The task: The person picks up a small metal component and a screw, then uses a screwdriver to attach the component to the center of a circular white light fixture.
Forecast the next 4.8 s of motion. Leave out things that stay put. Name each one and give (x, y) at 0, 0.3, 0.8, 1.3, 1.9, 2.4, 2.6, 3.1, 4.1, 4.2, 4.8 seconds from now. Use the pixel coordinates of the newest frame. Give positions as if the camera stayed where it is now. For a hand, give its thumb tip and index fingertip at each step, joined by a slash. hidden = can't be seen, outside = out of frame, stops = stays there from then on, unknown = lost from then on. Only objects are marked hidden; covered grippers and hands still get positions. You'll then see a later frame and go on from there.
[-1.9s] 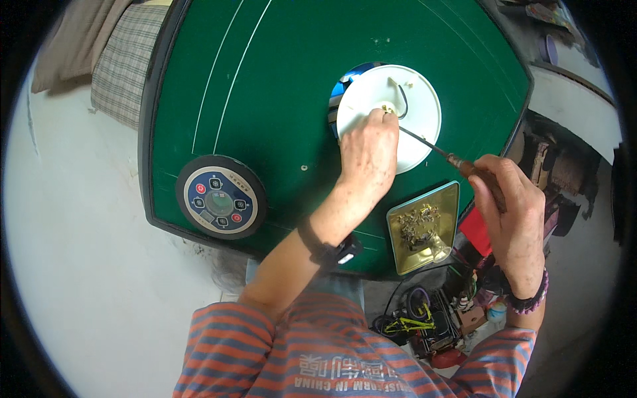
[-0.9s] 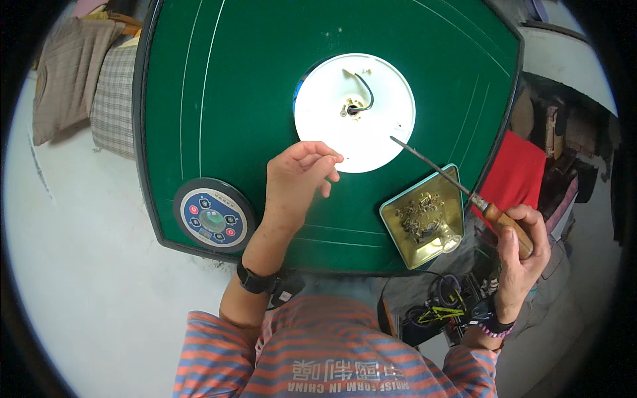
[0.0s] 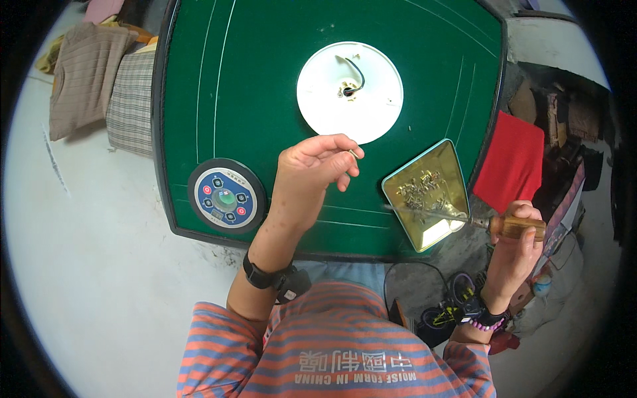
wooden-handled screwdriver: (478, 222) (488, 248) (425, 235) (441, 225) (439, 221) (432, 223) (414, 225) (383, 217) (371, 205) (366, 205) (388, 212)
small metal clip: (353, 154) (367, 180) (401, 216) (424, 217) (425, 212) (416, 209) (392, 211) (361, 205) (326, 174) (335, 185) (358, 196)
small screw: (409, 128) (409, 128) (409, 128) (409, 128) (409, 162) (407, 192) (391, 207) (358, 204) (327, 175) (336, 186) (360, 197)
small metal washer: (290, 156) (290, 156) (290, 156) (290, 156) (290, 156) (290, 156) (290, 156) (290, 156) (347, 188) (342, 186) (359, 192)
left hand: (349, 155)/(355, 145) (359, 179)/(368, 168) (392, 214)/(396, 207) (403, 150)/(408, 140) (400, 131)/(400, 126) (403, 193)/(402, 192) (387, 205)/(387, 205) (356, 203)/(360, 201) (321, 176)/(320, 175) (332, 185)/(332, 184) (352, 196)/(354, 192)
right hand: (542, 228)/(527, 213) (486, 228)/(487, 226) (404, 221)/(405, 214) (427, 214)/(427, 214) (426, 214)/(427, 214) (416, 213)/(418, 208) (394, 215)/(395, 210) (365, 206)/(367, 205) (344, 188)/(344, 187) (344, 188)/(345, 188) (362, 199)/(364, 196)

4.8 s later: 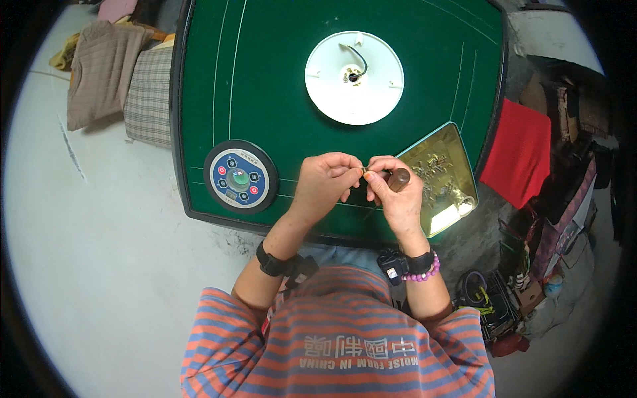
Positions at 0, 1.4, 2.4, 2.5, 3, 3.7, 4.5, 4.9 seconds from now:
wooden-handled screwdriver: (392, 187) (414, 201) (446, 231) (447, 231) (430, 228) (416, 132) (399, 101) (395, 91)
small metal clip: (363, 170) (379, 180) (359, 154) (360, 154) (360, 149) (366, 93) (357, 77) (359, 75)
small screw: (364, 169) (380, 180) (362, 156) (362, 156) (361, 150) (367, 94) (358, 78) (360, 76)
small metal washer: (365, 169) (378, 177) (360, 152) (360, 152) (360, 148) hidden hidden hidden
left hand: (358, 171)/(360, 168) (374, 179)/(376, 172) (356, 154)/(358, 145) (356, 154)/(358, 145) (354, 151)/(357, 141) (361, 100)/(362, 91) (353, 85)/(353, 76) (356, 80)/(356, 75)
right hand: (367, 174)/(370, 171) (395, 183)/(395, 177) (484, 260)/(461, 225) (485, 260)/(461, 224) (445, 259)/(448, 229) (423, 155)/(428, 134) (407, 128)/(410, 103) (398, 113)/(403, 91)

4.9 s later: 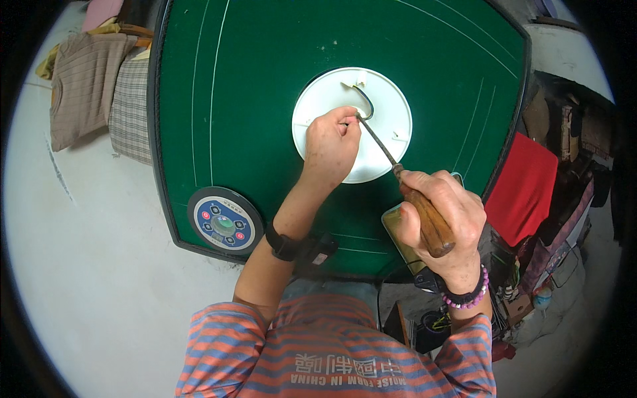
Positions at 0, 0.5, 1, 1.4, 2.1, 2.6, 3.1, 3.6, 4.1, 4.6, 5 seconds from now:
wooden-handled screwdriver: (400, 172) (399, 167) (400, 163) (401, 161) (424, 154) (426, 173) (441, 175) (461, 184) (454, 190) (436, 186) (427, 169)
left hand: (354, 122)/(355, 112) (356, 118)/(355, 112) (352, 122)/(355, 117) (353, 124)/(354, 114) (384, 161)/(391, 154) (384, 131)/(413, 138) (385, 127)/(408, 146) (383, 152)/(367, 121) (381, 153)/(367, 121) (380, 152)/(366, 120) (381, 143)/(401, 144)

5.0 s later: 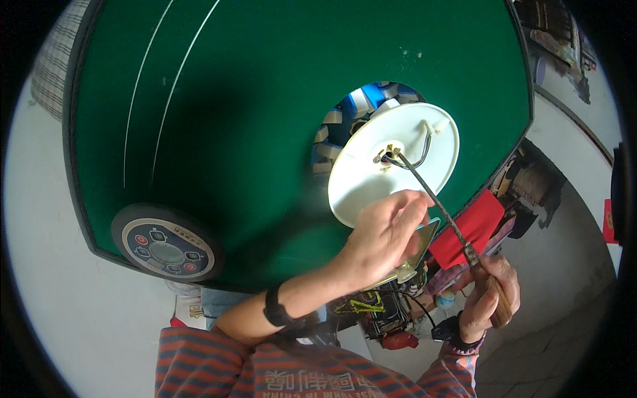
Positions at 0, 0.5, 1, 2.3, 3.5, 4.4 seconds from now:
wooden-handled screwdriver: (471, 255) (469, 246) (471, 246) (478, 235) (486, 234) (483, 236)
left hand: (423, 203)/(431, 201) (428, 174)/(441, 188) (427, 168)/(442, 181) (429, 167)/(444, 176) (433, 160)/(445, 170) (428, 154)/(434, 169)
right hand: (491, 296)/(484, 257) (476, 286)/(503, 271) (480, 279)/(499, 261) (499, 266)/(513, 255) (503, 259)/(520, 257) (487, 263)/(512, 249)

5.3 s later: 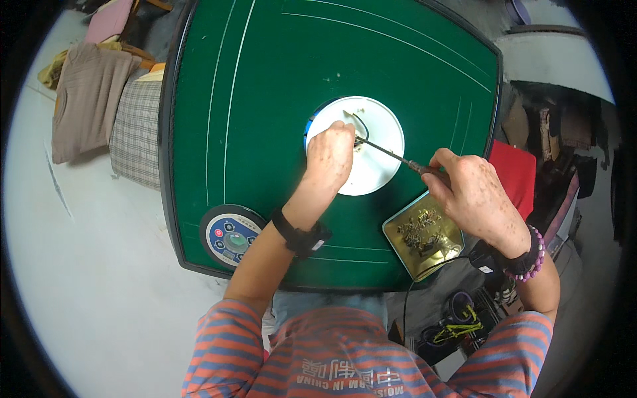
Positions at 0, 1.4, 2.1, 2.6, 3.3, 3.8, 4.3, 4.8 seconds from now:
wooden-handled screwdriver: (415, 166) (414, 221) (431, 240) (436, 241) (376, 249) (374, 251) (356, 250) (346, 234)
left hand: (349, 138)/(346, 136) (368, 224)/(369, 220) (358, 166)/(355, 161) (346, 147)/(341, 144) (343, 142)/(342, 140) (346, 148)/(343, 145) (346, 142)/(341, 141) (267, 220)/(270, 215)
right hand: (432, 177)/(445, 176) (395, 237)/(393, 235) (420, 253)/(421, 252) (420, 254)/(423, 253) (373, 262)/(378, 263) (371, 263)/(378, 263) (362, 258)/(366, 257) (313, 168)/(310, 149)

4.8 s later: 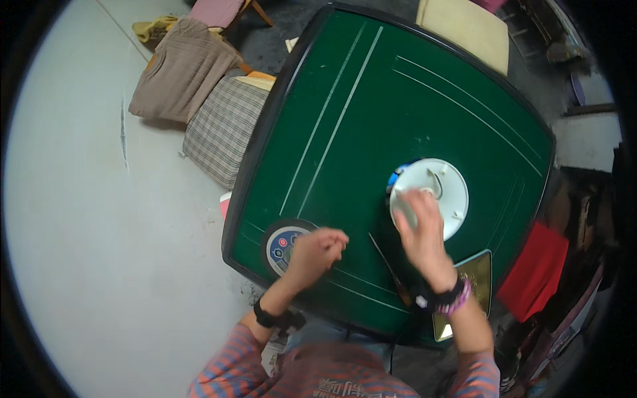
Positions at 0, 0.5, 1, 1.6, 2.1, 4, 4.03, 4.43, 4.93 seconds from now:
small metal clip: hidden hidden (313, 246) (365, 346) (359, 375) (355, 361) stops
small screw: hidden hidden hidden (366, 350) (360, 375) (356, 361) stops
left hand: (341, 244)/(345, 240) (304, 261)/(307, 260) (307, 247)/(311, 245) (361, 344)/(363, 343) (356, 374)/(356, 374) (355, 360)/(355, 357) stops
right hand: (399, 210)/(403, 193) (339, 64)/(339, 59) (334, 230)/(336, 226) (366, 352)/(369, 349) (357, 375)/(361, 377) (356, 364)/(356, 360) stops

